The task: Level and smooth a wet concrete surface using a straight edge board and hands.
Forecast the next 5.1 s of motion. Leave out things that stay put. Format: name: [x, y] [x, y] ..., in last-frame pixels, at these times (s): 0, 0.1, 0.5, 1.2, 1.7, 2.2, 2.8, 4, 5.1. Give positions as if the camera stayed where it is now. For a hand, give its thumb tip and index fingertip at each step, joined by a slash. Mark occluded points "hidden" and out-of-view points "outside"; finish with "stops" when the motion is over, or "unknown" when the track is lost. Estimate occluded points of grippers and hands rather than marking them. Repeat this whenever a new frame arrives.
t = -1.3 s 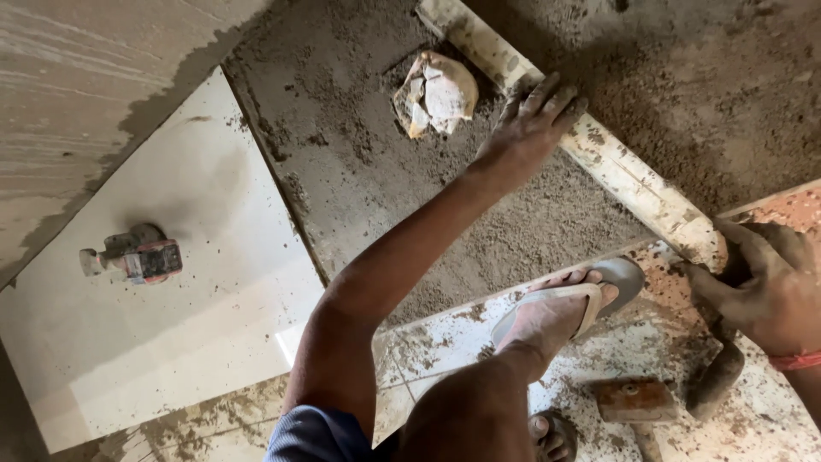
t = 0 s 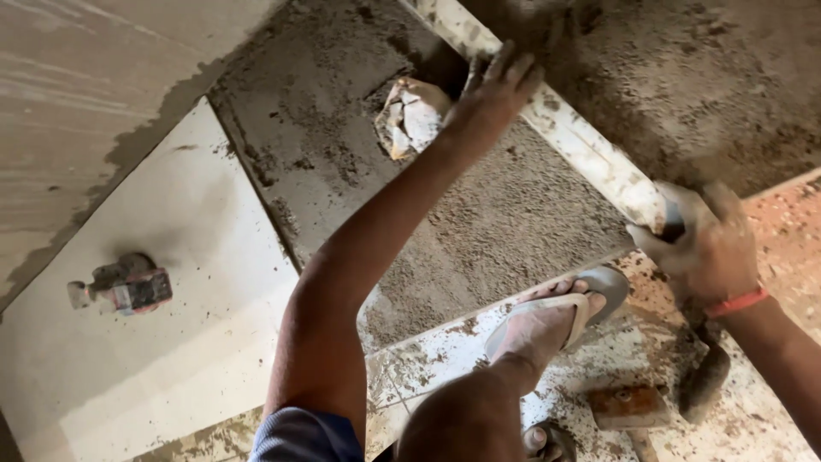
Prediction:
long white straight edge board: [532, 100] [522, 101] [471, 89] [490, 68] [546, 42] [554, 41] [673, 29] [746, 13] outside
left hand: [490, 99]/[539, 61] [488, 109]/[533, 68] [443, 113]/[474, 51] [518, 56]/[490, 18] [566, 32]/[553, 2] [589, 40]/outside [689, 53]/outside [733, 8]/outside outside
right hand: [629, 233]/[664, 198] [627, 234]/[658, 187] [581, 193]/[602, 150] [579, 179]/[608, 142] [604, 170]/[639, 136] [622, 169]/[655, 130] [685, 198]/[738, 166] [769, 132]/outside outside

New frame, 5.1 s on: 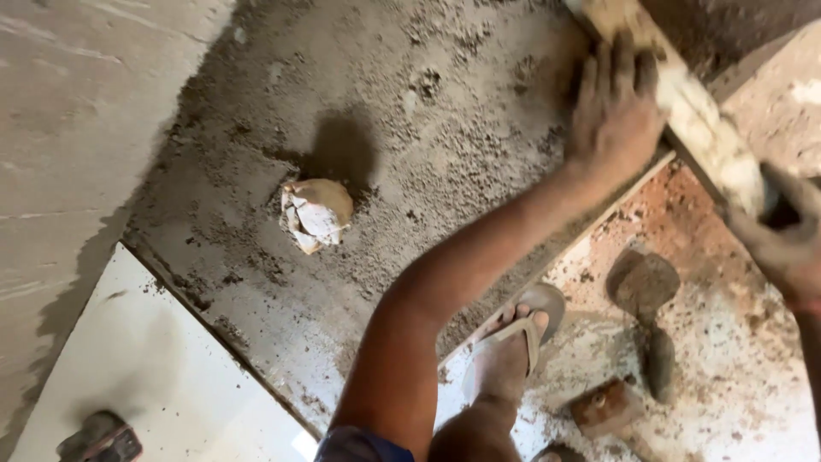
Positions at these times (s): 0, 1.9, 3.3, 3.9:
long white straight edge board: [663, 80] [519, 38] [439, 134] [423, 170]
left hand: [661, 107]/[644, 45] [486, 40]/[535, 0] [439, 145]/[455, 109] [445, 188]/[455, 159]
right hand: [722, 211]/[765, 179] [615, 111]/[614, 84] [540, 193]/[532, 167] [534, 239]/[533, 210]

